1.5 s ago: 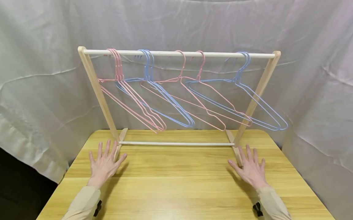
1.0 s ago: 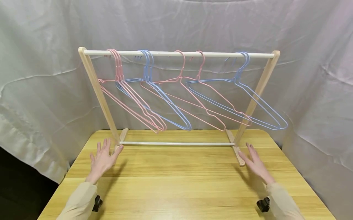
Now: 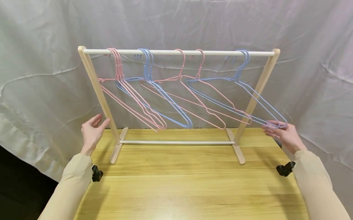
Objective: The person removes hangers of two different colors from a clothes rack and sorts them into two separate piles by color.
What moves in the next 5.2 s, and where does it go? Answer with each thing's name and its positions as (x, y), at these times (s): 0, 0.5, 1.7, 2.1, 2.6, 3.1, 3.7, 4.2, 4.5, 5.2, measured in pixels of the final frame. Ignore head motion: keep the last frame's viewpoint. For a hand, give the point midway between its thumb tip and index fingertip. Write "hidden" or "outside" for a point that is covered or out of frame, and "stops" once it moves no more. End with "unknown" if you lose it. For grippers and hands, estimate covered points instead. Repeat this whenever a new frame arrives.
blue wire hanger: (239, 97) (239, 97) (239, 96) (241, 94) (244, 90) (250, 90) (256, 99) (268, 107) (279, 113) (288, 133)
left hand: (106, 116) (108, 110) stops
right hand: (268, 125) (275, 102) (263, 101) (264, 101) (268, 98) (271, 100) (276, 116) (285, 129) (292, 139) (297, 158)

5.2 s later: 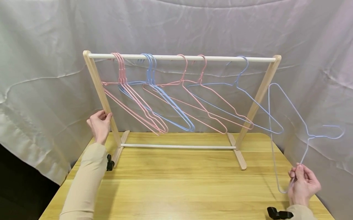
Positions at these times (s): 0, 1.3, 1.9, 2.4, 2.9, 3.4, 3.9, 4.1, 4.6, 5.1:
blue wire hanger: (290, 137) (264, 163) (263, 166) (261, 168) stops
right hand: (299, 163) (280, 177) (276, 178) unknown

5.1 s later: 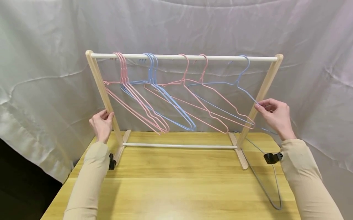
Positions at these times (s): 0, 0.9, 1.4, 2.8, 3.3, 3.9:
blue wire hanger: (236, 101) (236, 101) (241, 99) (256, 109) (267, 119) (281, 126)
right hand: (257, 105) (258, 107) (262, 108) (276, 126) (284, 139) (293, 150)

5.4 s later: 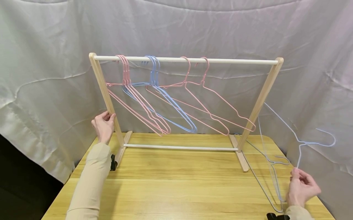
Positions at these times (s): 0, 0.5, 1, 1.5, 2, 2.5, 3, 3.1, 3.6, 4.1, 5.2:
blue wire hanger: (281, 150) (274, 155) (270, 162) (267, 164) (266, 165) (266, 167) (264, 170) stops
pink wire hanger: (205, 101) (205, 101) (205, 101) (205, 101) (205, 101) (205, 101) (205, 101) (205, 101) (203, 101) (202, 100) (216, 97)
right hand: (296, 166) (291, 169) (287, 173) (283, 175) (282, 177) (282, 175) (283, 146) (277, 135) (238, 113) (235, 112) (249, 116)

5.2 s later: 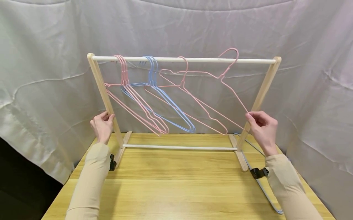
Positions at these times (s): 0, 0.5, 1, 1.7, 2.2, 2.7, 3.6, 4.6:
pink wire hanger: (215, 97) (218, 108) (208, 130) (195, 155) (186, 170) (181, 179) (177, 183) (178, 184)
right hand: (248, 116) (249, 126) (243, 140) (230, 160) (220, 169) (214, 175) (210, 181) (219, 155)

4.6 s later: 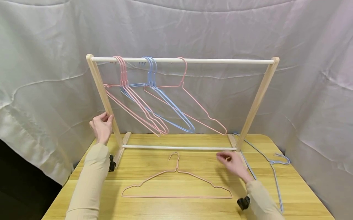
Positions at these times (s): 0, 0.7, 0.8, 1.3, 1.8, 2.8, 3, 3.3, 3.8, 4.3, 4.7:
pink wire hanger: (183, 102) (183, 102) (183, 102) (183, 101) (184, 97) (192, 107) (193, 116) (192, 128) (187, 148) (182, 163) (179, 172)
right hand: (218, 155) (200, 110) (200, 110) (202, 109) (206, 105) (215, 116) (216, 123) (214, 134) (210, 150) (205, 163) (202, 169)

